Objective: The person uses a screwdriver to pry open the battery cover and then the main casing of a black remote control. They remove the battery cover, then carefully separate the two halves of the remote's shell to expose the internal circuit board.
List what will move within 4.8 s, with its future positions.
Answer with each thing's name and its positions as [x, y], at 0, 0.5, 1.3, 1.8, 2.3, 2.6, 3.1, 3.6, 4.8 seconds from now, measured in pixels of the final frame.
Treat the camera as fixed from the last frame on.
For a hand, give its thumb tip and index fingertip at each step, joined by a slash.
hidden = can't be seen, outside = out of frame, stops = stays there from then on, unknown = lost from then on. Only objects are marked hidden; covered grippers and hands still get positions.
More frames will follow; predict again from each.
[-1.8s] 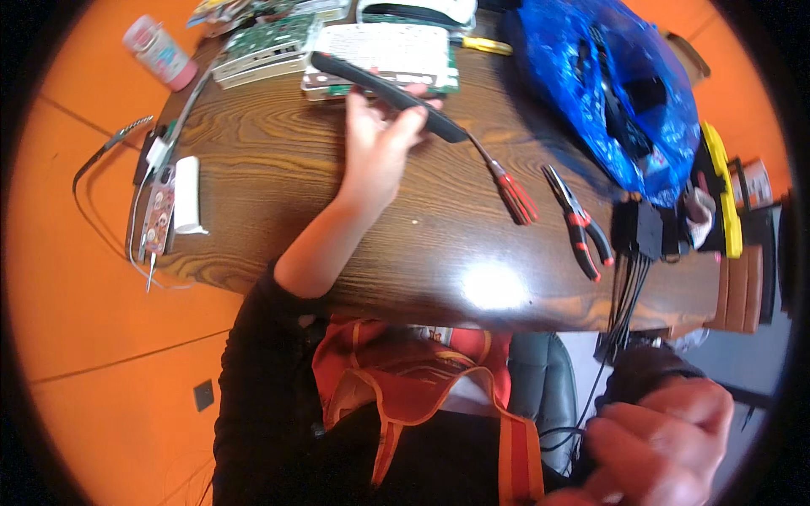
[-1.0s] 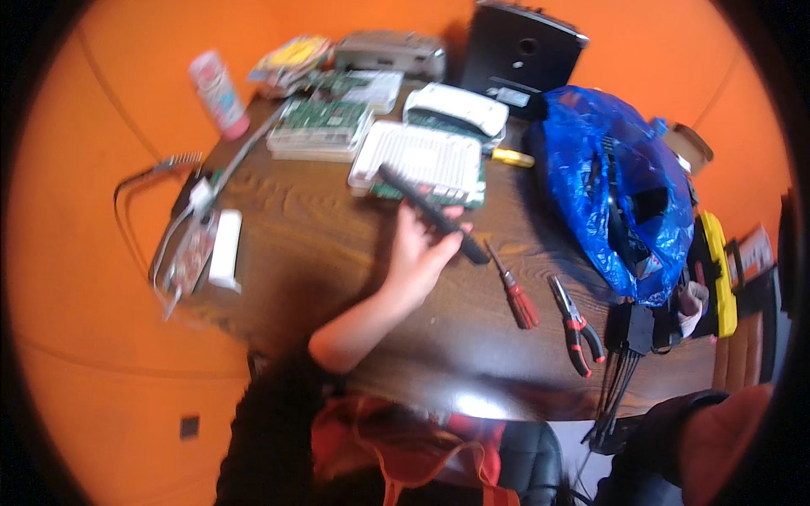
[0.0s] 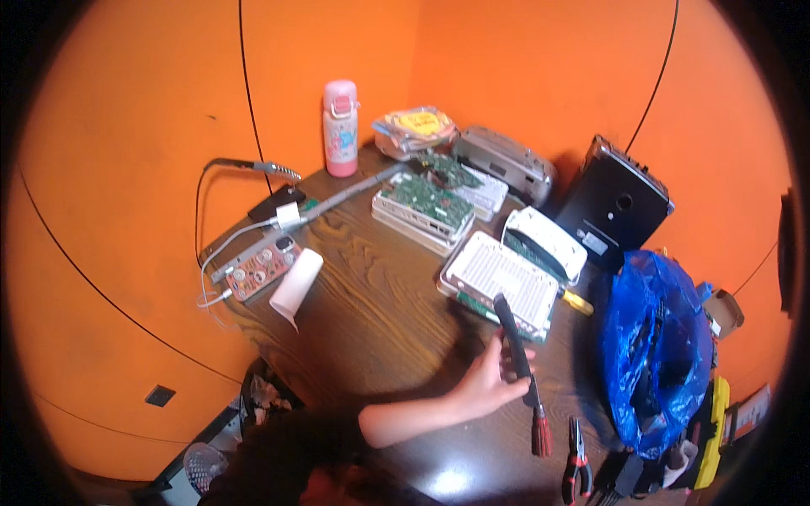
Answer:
black remote control: [516, 349] [508, 347] [521, 363] [529, 366] [502, 332] [503, 337] [487, 323] stops
red-handled flathead screwdriver: [539, 424] [539, 424] hidden hidden [535, 407] [576, 406] [536, 412] [507, 413] [502, 418]
left hand: [527, 381]/[513, 325] [517, 378]/[510, 319] [522, 403]/[533, 342] [533, 401]/[536, 331] [516, 339]/[504, 300] [520, 345]/[514, 317] [501, 316]/[495, 292] [496, 316]/[507, 316] [507, 323]/[497, 325]
right hand: [583, 434]/[587, 397] [536, 488]/[549, 460] [513, 424]/[539, 387] [527, 429]/[535, 399] [534, 416]/[544, 399] [569, 410]/[573, 392] [529, 426]/[542, 390] [513, 440]/[509, 410] [501, 451]/[505, 415]

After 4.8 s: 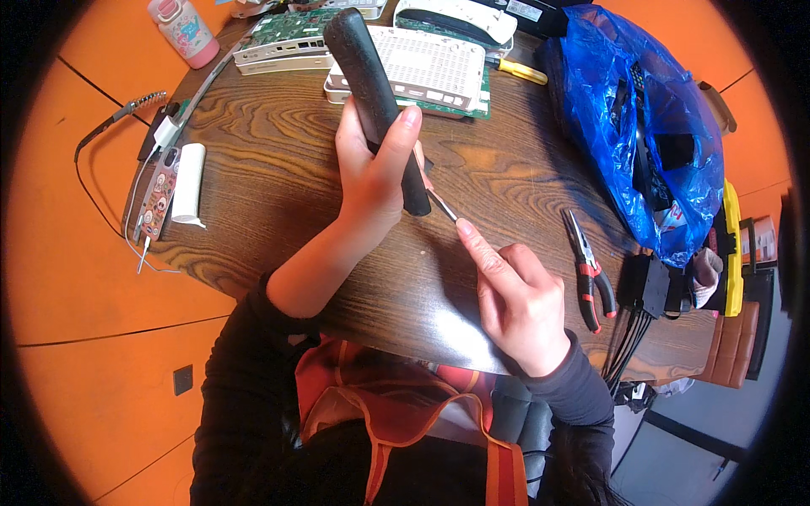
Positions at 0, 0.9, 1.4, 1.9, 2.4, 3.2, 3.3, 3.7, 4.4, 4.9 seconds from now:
black remote control: [378, 114] [393, 123] [389, 115] [396, 124] [428, 150] [449, 164] [455, 168] [451, 169] [449, 171] [439, 157]
red-handled flathead screwdriver: [466, 231] [477, 234] [470, 222] [474, 221] [512, 217] [542, 202] [512, 233] [491, 230] [467, 243] [515, 193]
left hand: [403, 96]/[398, 107] [367, 97]/[395, 130] [380, 102]/[401, 113] [367, 97]/[404, 124] [434, 107]/[451, 155] [436, 110]/[469, 170] [444, 111]/[469, 173] [447, 115]/[463, 172] [440, 118]/[458, 171] [430, 103]/[466, 163]
right hand: [481, 277]/[460, 226] [483, 257]/[464, 213] [492, 270]/[463, 217] [503, 255]/[474, 217] [514, 241]/[505, 189] [530, 234]/[536, 182] [510, 251]/[504, 208] [514, 257]/[485, 223] [494, 266]/[467, 236] [524, 204]/[524, 155]

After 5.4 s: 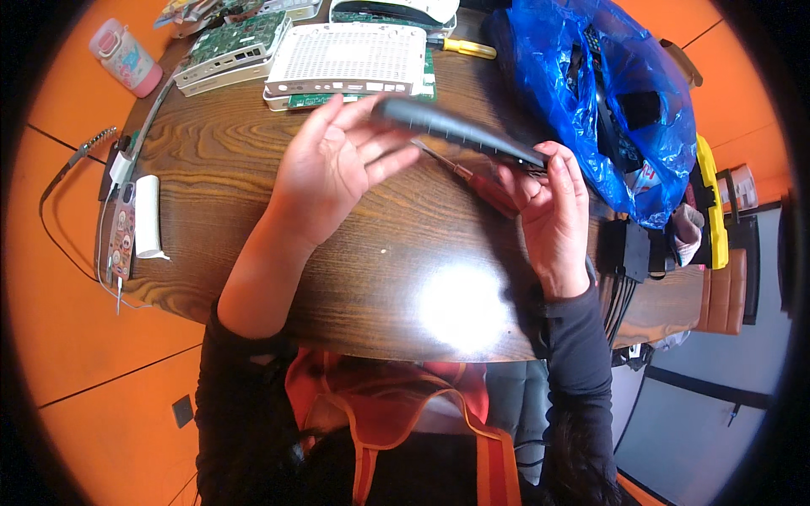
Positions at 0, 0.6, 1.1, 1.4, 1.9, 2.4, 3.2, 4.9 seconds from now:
black remote control: [461, 132] [429, 144] [418, 149] [419, 153] [453, 219] [450, 223] [455, 205] [435, 205]
left hand: [329, 88]/[392, 95] [383, 126]/[362, 58] [358, 122]/[362, 72] [363, 128]/[362, 71] [429, 203]/[439, 133] [420, 205]/[443, 139] [438, 250]/[424, 132] [446, 251]/[420, 131]
right hand: [554, 161]/[536, 148] [478, 210]/[474, 164] [464, 228]/[460, 177] [461, 238]/[461, 188] [435, 275]/[452, 165] [437, 280]/[441, 174] [434, 275]/[434, 197] [468, 260]/[490, 223]

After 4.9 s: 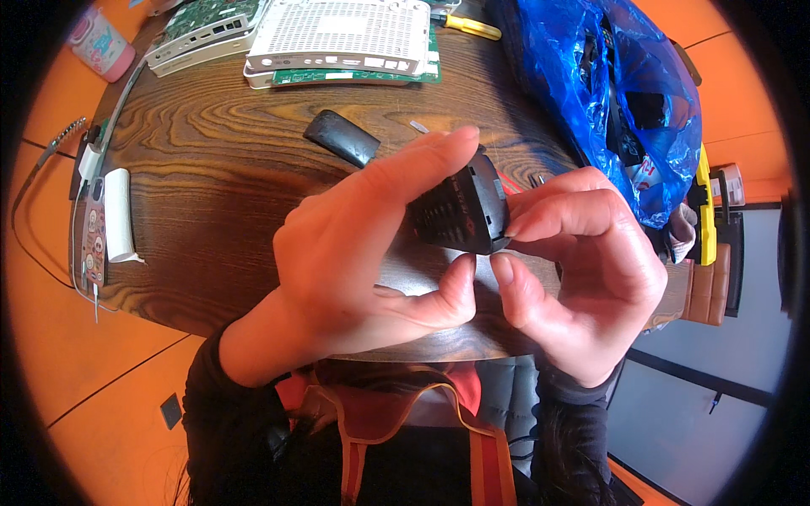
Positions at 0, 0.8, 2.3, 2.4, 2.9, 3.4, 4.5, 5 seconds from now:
black remote control: [458, 209] [467, 214] [412, 158] [406, 148] [439, 176] [453, 192] [482, 285] [474, 214]
red-handled flathead screwdriver: [506, 185] [506, 185] [506, 185] [506, 185] [578, 176] [687, 252] hidden [553, 271]
left hand: [463, 257]/[448, 121] [476, 268]/[444, 144] [371, 207]/[392, 151] [373, 202]/[388, 142] [422, 228]/[393, 145] [443, 242]/[446, 147] [445, 303]/[452, 149] [451, 254]/[490, 137]
right hand: [493, 272]/[521, 233] [489, 273]/[529, 228] [574, 194]/[575, 175] [545, 206]/[545, 186] [585, 195]/[598, 167] [779, 282]/[757, 230] [540, 239]/[542, 169] [429, 293]/[466, 189]

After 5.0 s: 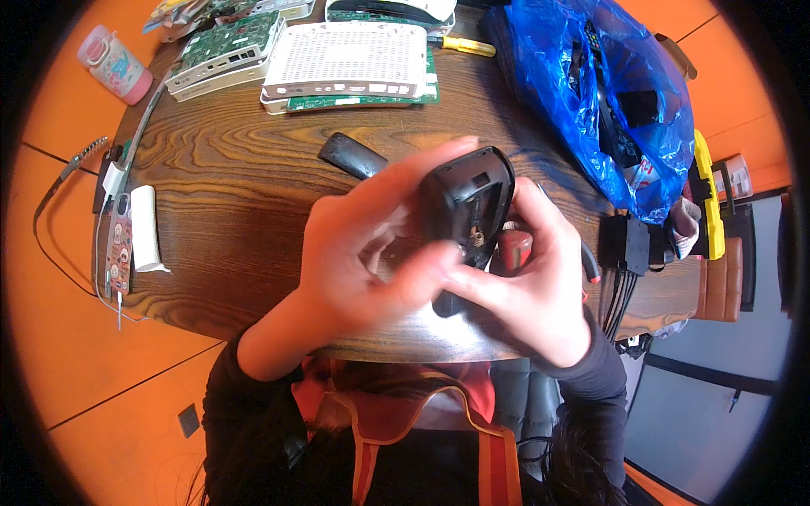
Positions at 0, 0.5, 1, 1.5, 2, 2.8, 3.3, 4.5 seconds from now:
black remote control: [466, 218] [480, 242] [461, 247] [459, 247] [453, 275] [419, 283] [419, 282] [413, 290]
red-handled flathead screwdriver: [513, 249] [564, 266] [611, 282] [650, 296] [603, 280] [555, 294] [533, 321] [542, 325]
left hand: [447, 253]/[470, 149] [459, 253]/[469, 192] [458, 241]/[485, 193] [466, 255]/[499, 222] [454, 272]/[493, 253] [452, 300]/[446, 264] [454, 296]/[448, 261] [445, 297]/[444, 271]
right hand: [430, 290]/[462, 198] [593, 247]/[564, 205] [512, 254]/[510, 243] [714, 340]/[730, 304] [664, 299]/[667, 261] [565, 313]/[552, 277] [544, 353]/[527, 318] [541, 349]/[519, 312]

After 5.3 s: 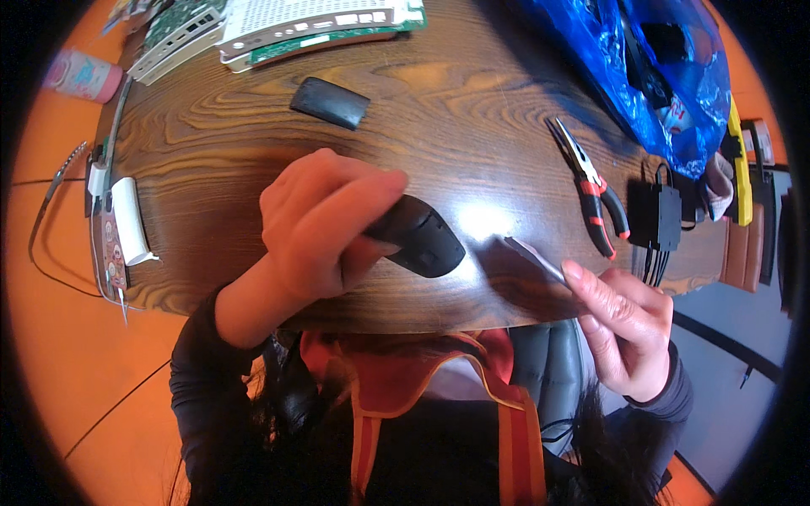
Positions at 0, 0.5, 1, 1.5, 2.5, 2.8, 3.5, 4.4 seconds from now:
black remote control: [399, 230] [402, 208] [411, 216] [406, 219] [408, 245] [404, 248] [408, 269] [402, 250]
red-handled flathead screwdriver: [570, 282] [556, 258] [549, 253] [557, 270] [550, 301] [560, 313] [597, 305] [546, 311]
left hand: [407, 234]/[402, 172] [400, 207]/[407, 140] [417, 218]/[423, 156] [422, 222]/[427, 208] [435, 258]/[464, 240] [433, 267]/[458, 246] [437, 298]/[468, 295] [420, 272]/[455, 262]
right hand: [584, 316]/[562, 266] [564, 291]/[535, 227] [562, 285]/[527, 226] [563, 289]/[534, 233] [567, 326]/[537, 284] [568, 327]/[535, 285] [596, 318]/[556, 267] [581, 330]/[541, 296]

